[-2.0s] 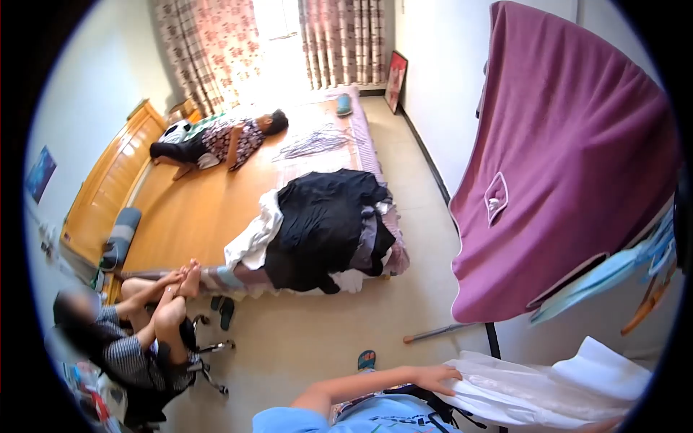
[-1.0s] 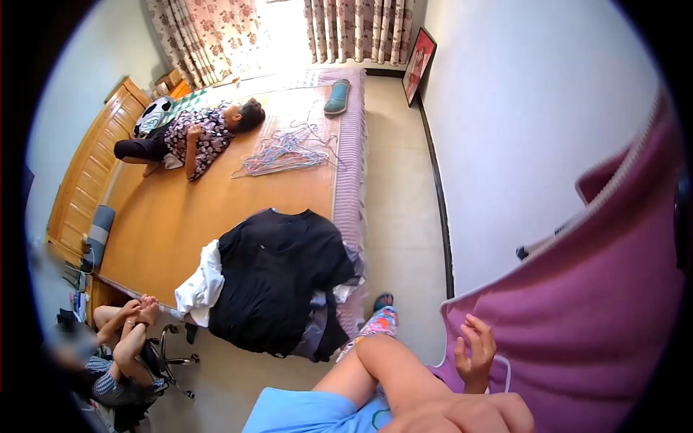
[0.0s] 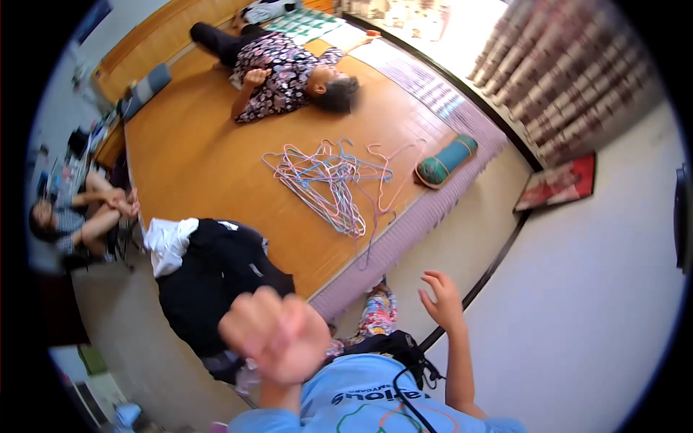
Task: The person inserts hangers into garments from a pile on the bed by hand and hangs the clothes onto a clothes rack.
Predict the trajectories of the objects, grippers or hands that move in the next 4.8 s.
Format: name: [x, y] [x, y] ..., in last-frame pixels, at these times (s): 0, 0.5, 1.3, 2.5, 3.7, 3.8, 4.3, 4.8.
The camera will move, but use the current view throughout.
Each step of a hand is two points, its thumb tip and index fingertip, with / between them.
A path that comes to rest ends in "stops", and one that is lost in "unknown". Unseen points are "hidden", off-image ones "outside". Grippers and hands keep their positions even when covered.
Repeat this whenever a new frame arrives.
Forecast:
pink wire hanger: [394, 173] [396, 167] [395, 167] [275, 297] [264, 304] [262, 301] [266, 296] [217, 280]
black garment with white tag: [200, 290] [200, 290] [200, 290] [200, 290] [203, 301] [204, 300] [201, 300] [174, 301]
left hand: [259, 353]/[261, 346] [366, 254]/[364, 251] [309, 351]/[298, 346] [216, 306]/[216, 308] [226, 301]/[216, 301] [226, 299]/[217, 299] [202, 278]/[202, 277] [164, 279]/[166, 282]
right hand: [422, 290]/[424, 278] [379, 200]/[392, 194] [381, 224]/[380, 222] [277, 339]/[281, 330] [269, 336]/[278, 333] [266, 333]/[276, 332] [272, 331]/[276, 329] [215, 318]/[219, 320]

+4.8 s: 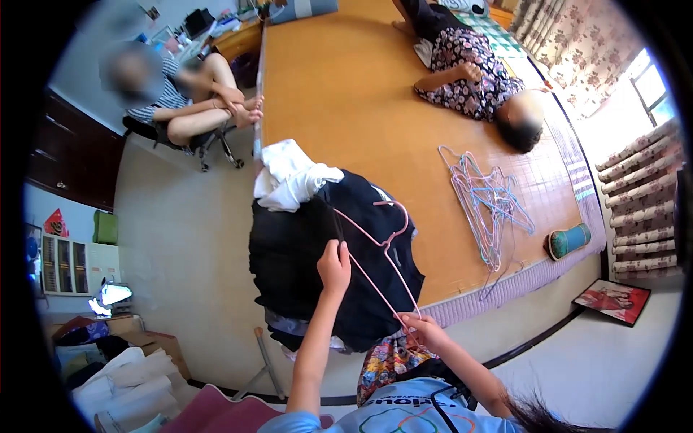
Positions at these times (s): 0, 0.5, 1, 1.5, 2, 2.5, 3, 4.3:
pink wire hanger: [379, 260] [424, 239] [510, 330] [405, 392] outside outside outside [133, 390]
black garment with white tag: [309, 260] [331, 256] [414, 171] [337, 270] [301, 353] [285, 382] outside [163, 375]
left hand: [342, 243]/[340, 247] [450, 390]/[447, 389] outside [400, 409]/[379, 416] outside outside outside [134, 397]/[134, 397]
right hand: [405, 318]/[396, 318] [420, 358]/[411, 340] [476, 375]/[477, 336] [456, 393]/[413, 353] [339, 364]/[345, 343] [313, 373]/[287, 361] [224, 431]/[180, 424] [128, 374]/[126, 368]

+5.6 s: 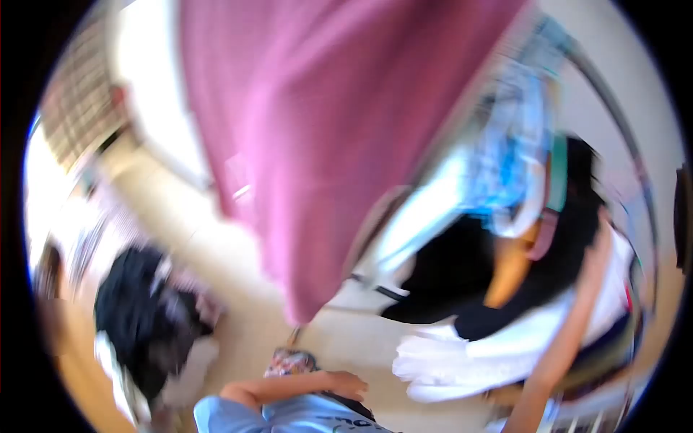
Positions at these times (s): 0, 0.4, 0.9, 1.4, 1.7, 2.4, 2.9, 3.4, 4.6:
black garment with white tag: [498, 260] [503, 324] stops
purple wire hanger: [103, 216] [103, 216] [103, 216] [103, 216] [103, 216] [103, 216] [101, 215] [79, 216] [90, 217]
left hand: [364, 399]/[366, 390] [266, 379]/[256, 371] [165, 315]/[163, 318] [170, 191]/[169, 195] [146, 189]/[144, 195] [105, 195]/[105, 204] [96, 185]/[97, 192] [71, 194]/[63, 203] [94, 211]/[94, 220]
right hand: [585, 231]/[595, 217] [490, 259]/[502, 248] [182, 268]/[181, 258] [184, 167]/[188, 171] [151, 167]/[155, 171] [107, 212]/[109, 205] [108, 203]/[111, 196] [79, 178]/[74, 178] [69, 207]/[64, 218]

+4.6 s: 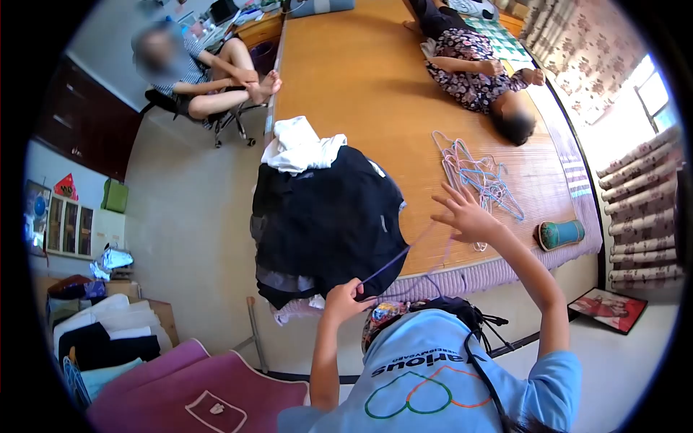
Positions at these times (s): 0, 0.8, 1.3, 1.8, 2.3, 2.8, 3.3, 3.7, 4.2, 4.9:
purple wire hanger: [412, 271] [443, 258] [428, 290] [425, 282] [422, 287] [408, 267] [410, 270] [398, 268] [400, 266] [416, 237]
black T-shirt with grey label: [330, 222] [330, 222] [335, 230] [331, 228] [329, 227] [329, 227] [330, 228] [329, 225] [333, 225] [348, 207]
left hand: [375, 301]/[358, 294] [350, 244]/[337, 236] [383, 281]/[381, 280] [376, 298]/[375, 297] [393, 216]/[386, 208] [386, 208]/[383, 209] [391, 215]/[387, 215] [378, 205]/[373, 207] [370, 201]/[364, 202] [411, 253]/[403, 251]
right hand: [456, 235]/[437, 216] [454, 292]/[464, 292] [443, 317]/[457, 325] [437, 318]/[446, 326] [434, 317]/[441, 318] [427, 302]/[434, 302] [422, 307]/[430, 309] [420, 304]/[425, 306] [431, 316]/[433, 313] [408, 267]/[407, 262]

